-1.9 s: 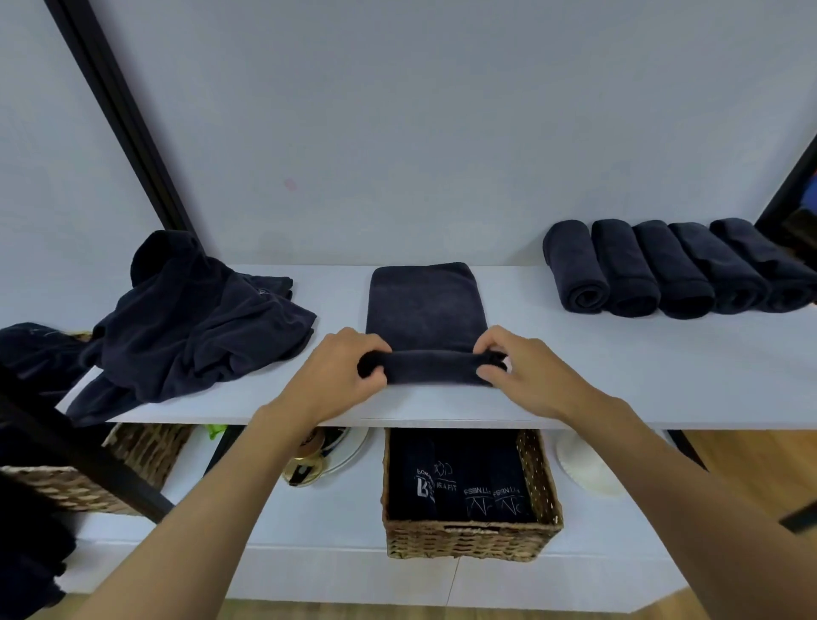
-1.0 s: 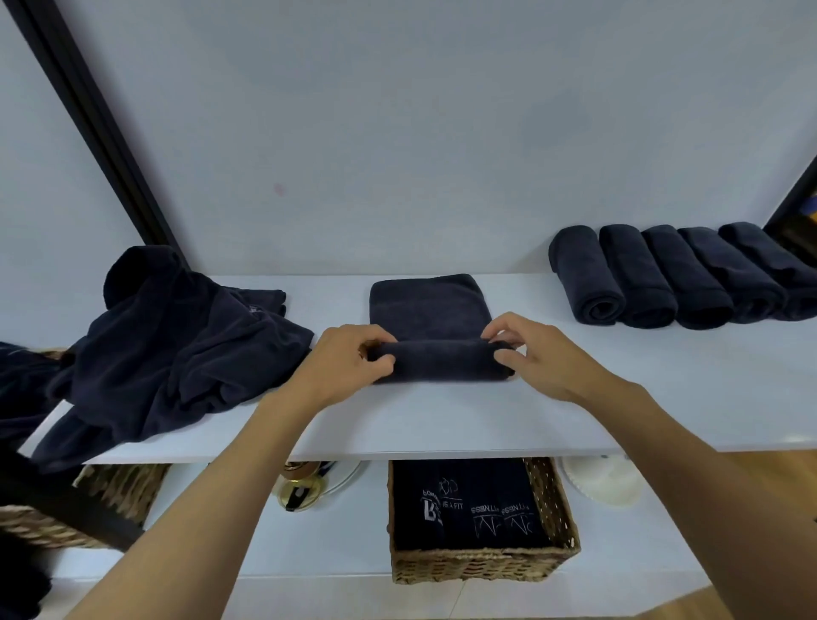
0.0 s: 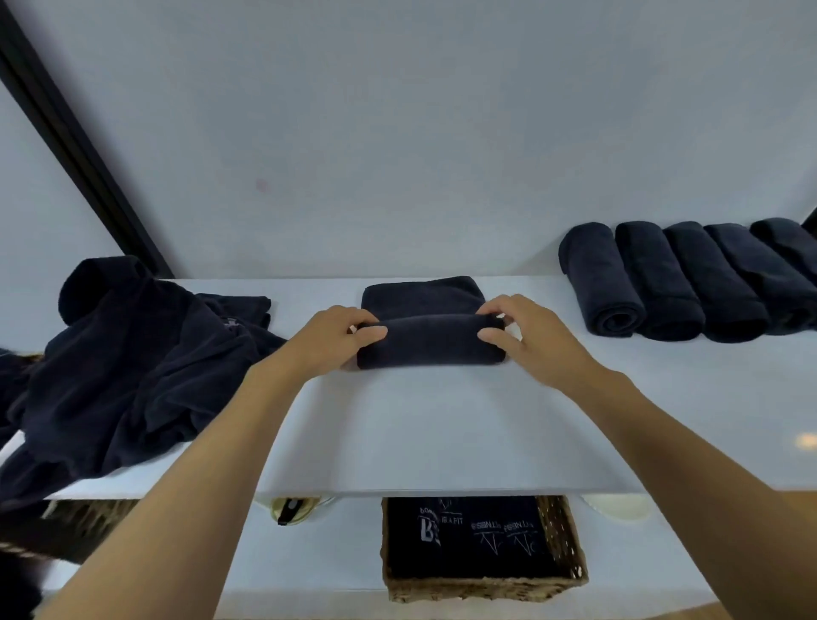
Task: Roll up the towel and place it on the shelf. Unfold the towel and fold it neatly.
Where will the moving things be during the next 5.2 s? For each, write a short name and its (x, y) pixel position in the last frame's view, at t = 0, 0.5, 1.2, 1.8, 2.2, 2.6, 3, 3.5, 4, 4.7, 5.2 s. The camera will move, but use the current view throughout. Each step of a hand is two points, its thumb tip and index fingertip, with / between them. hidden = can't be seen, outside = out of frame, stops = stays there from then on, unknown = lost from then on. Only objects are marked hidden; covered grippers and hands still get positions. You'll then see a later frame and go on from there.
dark navy towel: (428, 329) (433, 315) (423, 301) (428, 282) (468, 289) (556, 264) (556, 260) (567, 288) stops
dark navy towel with logo: (134, 371) (134, 371) (134, 371) (134, 371) (134, 371) (134, 371) (134, 371) (134, 371) (138, 356) (277, 275) (401, 270)
left hand: (381, 329)/(382, 336) (402, 345)/(391, 314) (380, 282)/(379, 287) (413, 302)/(379, 309) (480, 309)/(460, 280) (581, 296)/(554, 279) (581, 291)/(549, 270) (452, 324)/(455, 310) (200, 404)/(192, 384) outside outside
right hand: (486, 330)/(480, 321) (479, 332)/(472, 307) (454, 321)/(452, 292) (452, 262)/(462, 257) (454, 267)/(491, 258) (554, 262)/(560, 257) (565, 263)/(562, 263) (430, 267)/(421, 237) (238, 395)/(232, 358) (281, 60)/(283, 84) (485, 133)/(484, 125)

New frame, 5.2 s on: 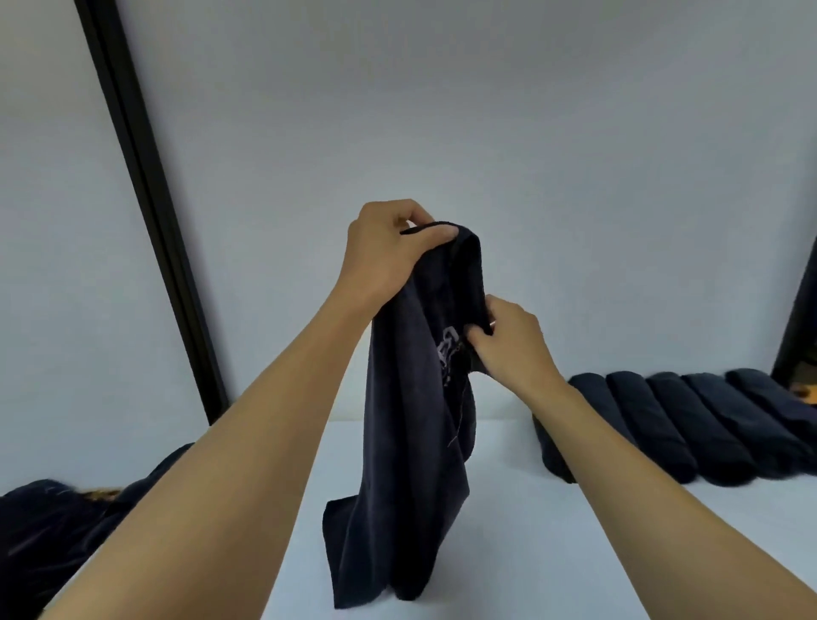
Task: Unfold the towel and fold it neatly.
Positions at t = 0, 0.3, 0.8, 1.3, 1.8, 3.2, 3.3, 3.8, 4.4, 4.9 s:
dark navy towel with logo: (415, 415) (414, 384) (456, 409) (440, 389) (412, 320) outside outside (431, 511) (413, 533) (408, 588)
left hand: (456, 226)/(439, 239) (400, 231)/(388, 243) (493, 263)/(488, 255) (408, 220)/(401, 199) (322, 201)/(318, 201) (245, 431)/(240, 448) (272, 489)/(272, 501) (336, 402)/(337, 407) (331, 520)/(314, 511) (306, 606)/outside
right hand: (470, 324)/(469, 318) (509, 279)/(510, 299) (468, 251)/(484, 238) (496, 362)/(489, 365) (531, 242)/(541, 256) (620, 447)/(633, 474) (590, 505)/(606, 536) (516, 386)/(518, 387) (520, 517)/(548, 501) (557, 602)/(571, 545)

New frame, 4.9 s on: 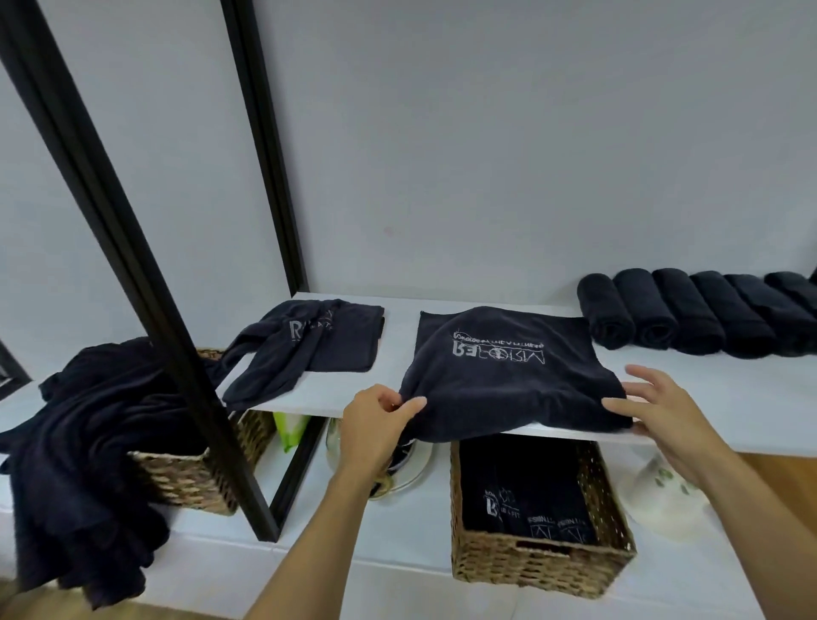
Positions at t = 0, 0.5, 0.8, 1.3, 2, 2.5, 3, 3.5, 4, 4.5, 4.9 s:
dark navy towel with logo: (504, 377) (510, 377) (513, 383) (503, 404) (501, 395) (512, 264) (508, 167) (501, 222) (502, 164) (485, 367) (484, 359)
left hand: (416, 397)/(403, 408) (406, 390)/(405, 391) (384, 372)/(397, 376) (399, 456)/(403, 427) (355, 394)/(376, 391) (398, 175)/(413, 156) (416, 82)/(416, 61) (401, 116)/(404, 108) (385, 81)/(386, 75) (368, 342)/(383, 346) (382, 307)/(387, 304)
right hand: (604, 406)/(617, 376) (637, 366)/(634, 377) (662, 348)/(647, 357) (605, 493)/(603, 484) (620, 416)/(630, 432) (638, 158)/(630, 149) (642, 70)/(650, 55) (625, 90)/(628, 69) (655, 63)/(650, 57) (628, 350)/(629, 363) (583, 308)/(582, 312)

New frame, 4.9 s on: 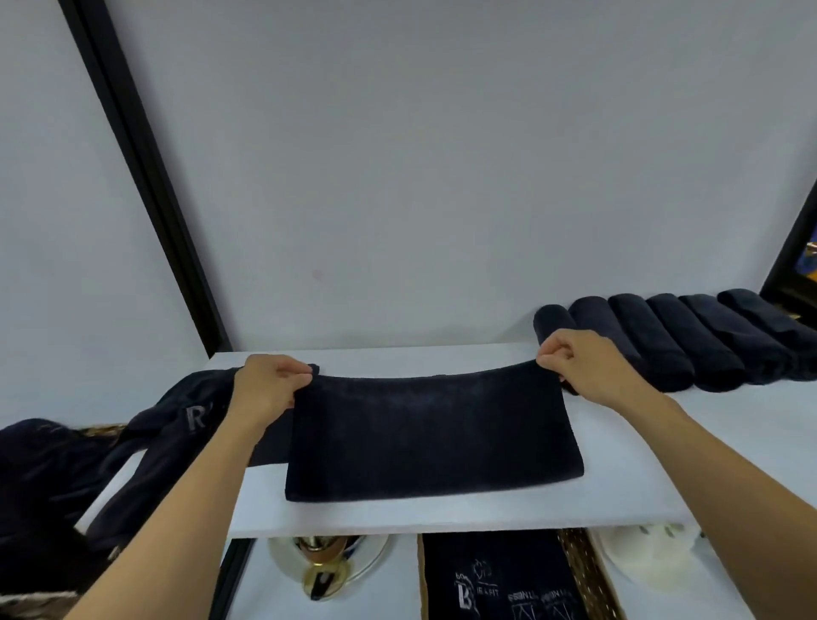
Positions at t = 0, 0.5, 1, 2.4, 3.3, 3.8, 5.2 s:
dark navy towel with logo: (434, 432) (433, 424) (423, 422) (458, 418) (452, 423) (453, 417) (450, 395)
left hand: (307, 377)/(313, 373) (326, 366)/(326, 363) (406, 441)/(398, 405) (426, 478)/(442, 462) (416, 457)/(413, 461) (403, 452)/(419, 445) (429, 410)/(429, 404)
right hand: (543, 358)/(542, 363) (523, 364)/(515, 354) (441, 375)/(448, 367) (517, 459)/(541, 428) (518, 480)/(491, 462) (497, 450)/(487, 447) (480, 407)/(474, 400)

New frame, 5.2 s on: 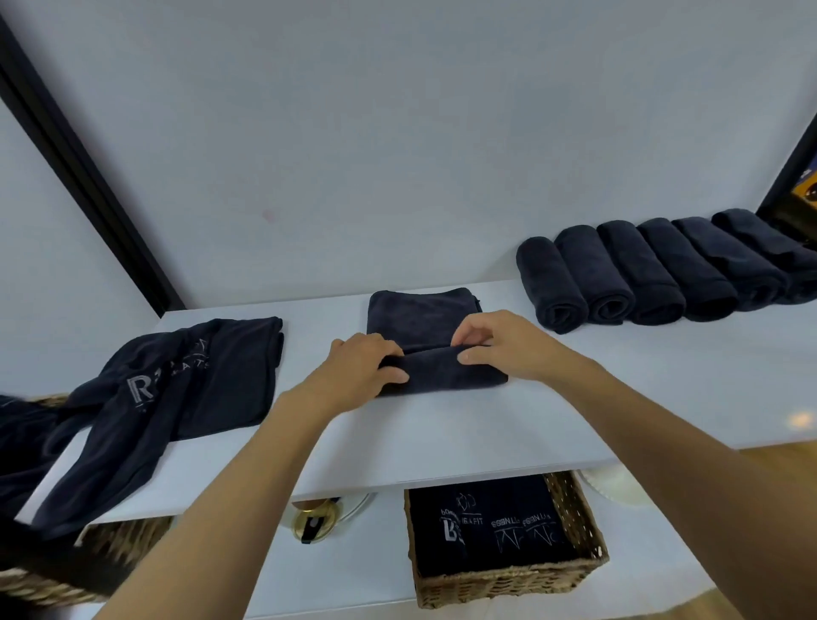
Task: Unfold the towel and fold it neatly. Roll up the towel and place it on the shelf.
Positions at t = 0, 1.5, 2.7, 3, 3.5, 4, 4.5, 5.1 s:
dark navy towel with logo: (428, 343) (405, 302) (507, 291) (495, 287) stops
dark navy towel with logo: (172, 390) (172, 390) (172, 390) (172, 390) (203, 375) (201, 381) (249, 279) (323, 284)
left hand: (405, 362)/(405, 354) (409, 284)/(402, 293) (502, 275)/(493, 265) (404, 324)/(404, 319) (137, 452)/(97, 461) (65, 346)/(79, 352) (79, 47)/(76, 4) outside/(220, 15)
right hand: (460, 356)/(453, 348) (418, 311)/(420, 290) (510, 267)/(518, 259) (417, 285)/(414, 269) (147, 456)/(138, 442) (106, 372)/(92, 359) (90, 61)/(111, 32) (260, 25)/(255, 38)

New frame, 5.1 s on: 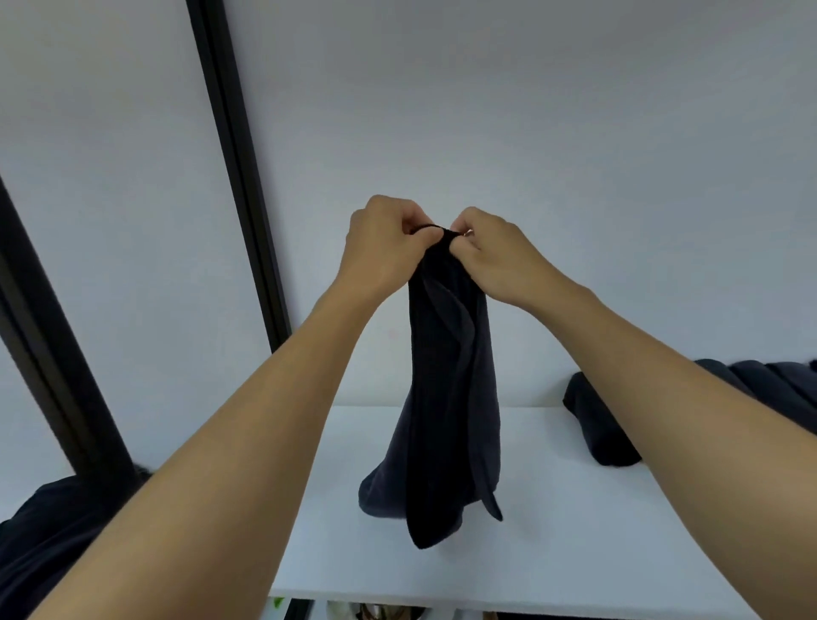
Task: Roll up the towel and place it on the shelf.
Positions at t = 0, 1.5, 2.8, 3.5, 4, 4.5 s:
dark navy towel with logo: (444, 396) (448, 307) (470, 543) (465, 493) (458, 482) (467, 517)
left hand: (434, 227)/(436, 234) (328, 114)/(327, 108) (317, 450)/(328, 457) (397, 414)/(394, 398) (342, 560)/(335, 562) (353, 508)/(342, 506)
right hand: (457, 238)/(449, 242) (554, 86)/(547, 85) (629, 458)/(668, 496) (529, 401)/(522, 387) (583, 550)/(586, 522) (567, 494)/(583, 470)

